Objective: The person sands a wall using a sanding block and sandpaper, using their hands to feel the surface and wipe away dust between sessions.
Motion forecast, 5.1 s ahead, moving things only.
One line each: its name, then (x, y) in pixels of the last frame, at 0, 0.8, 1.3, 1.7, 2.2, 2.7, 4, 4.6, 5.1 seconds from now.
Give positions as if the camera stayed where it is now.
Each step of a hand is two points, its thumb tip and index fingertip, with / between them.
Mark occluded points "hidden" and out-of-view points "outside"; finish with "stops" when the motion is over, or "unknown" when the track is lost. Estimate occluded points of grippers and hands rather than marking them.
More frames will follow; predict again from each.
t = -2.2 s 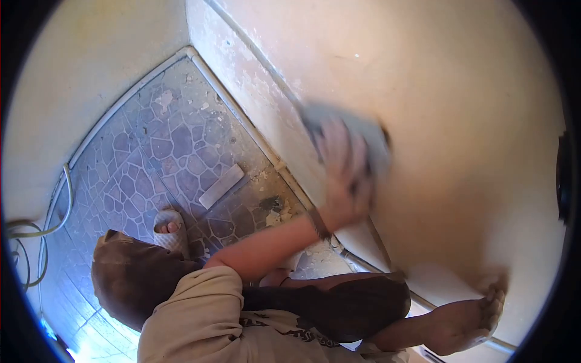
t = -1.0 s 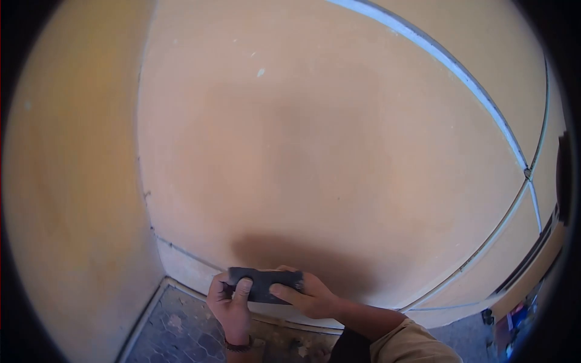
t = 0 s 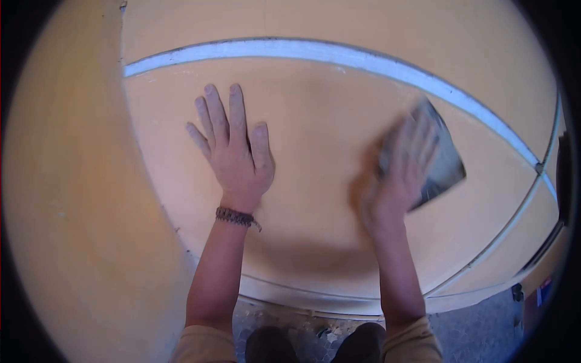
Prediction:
folded gray sandpaper sheet: (424, 156) (491, 208) (500, 194) (493, 203) (453, 202) (429, 233) (414, 300) (373, 282) (421, 299)
left hand: (265, 123)/(233, 87) (308, 106)/(296, 58) (318, 108)/(308, 59) (313, 105)/(303, 58) (305, 100)/(289, 57) (303, 98)/(285, 56) (292, 95)/(270, 57) (272, 80)/(245, 57) (312, 103)/(291, 58)
right hand: (378, 164)/(408, 118) (456, 207)/(478, 186) (473, 194)/(482, 173) (465, 205)/(473, 186) (437, 225)/(457, 207) (415, 249)/(434, 231) (407, 287)/(410, 284) (374, 285)/(383, 284) (403, 302)/(417, 296)

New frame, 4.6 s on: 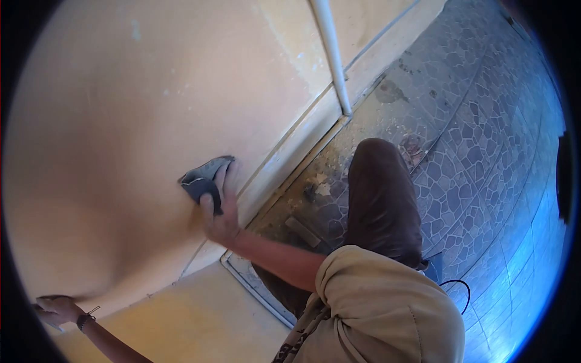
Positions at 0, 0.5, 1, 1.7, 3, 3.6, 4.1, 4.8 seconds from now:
folded gray sandpaper sheet: (208, 181) (288, 127) hidden hidden hidden hidden hidden hidden
right hand: (214, 181)/(231, 154) (257, 173)/(272, 135) unknown

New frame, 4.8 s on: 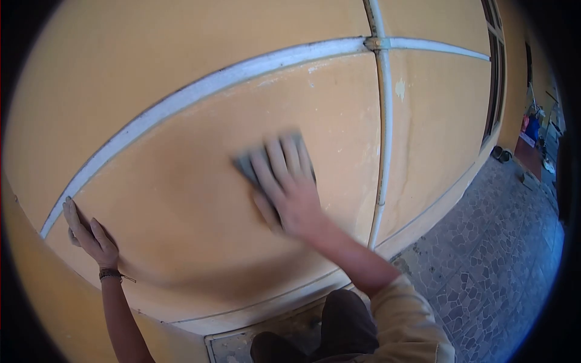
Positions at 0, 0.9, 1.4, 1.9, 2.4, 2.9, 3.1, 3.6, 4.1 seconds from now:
folded gray sandpaper sheet: (275, 170) (264, 172) (284, 199) (199, 205) (142, 194) (194, 271) (231, 151) (219, 224) (159, 248)
left hand: (91, 220)/(69, 202) (101, 215)/(73, 201) (176, 230)/(142, 208) (183, 256)/(163, 240) (222, 284)/(186, 273) (226, 294)/(193, 280) (224, 296)/(195, 283) stops
right hand: (256, 185)/(256, 143) (245, 193)/(246, 156) (270, 199)/(267, 168) (199, 228)/(177, 204) (155, 225)/(126, 205) (201, 263)/(178, 251) (211, 202)/(202, 173) (207, 233)/(199, 208) (179, 259)/(153, 243)

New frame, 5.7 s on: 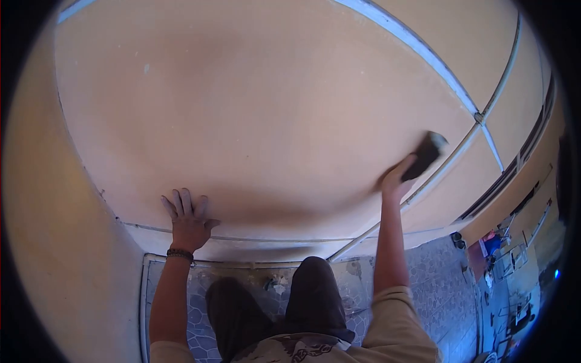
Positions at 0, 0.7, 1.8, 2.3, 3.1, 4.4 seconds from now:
folded gray sandpaper sheet: (424, 155) (228, 161) (230, 149) (228, 150) (334, 48) (355, 112)
left hand: (216, 219)/(202, 194) (264, 204)/(245, 175) (273, 156)/(206, 128) (266, 149)/(219, 123) (367, 75)/(366, 34) (386, 125)/(386, 89)
right hand: (407, 153)/(419, 143) (256, 182)/(240, 155) (367, 142)/(381, 117) (371, 140)/(385, 117) (383, 145)/(390, 124) (395, 166)/(405, 150)

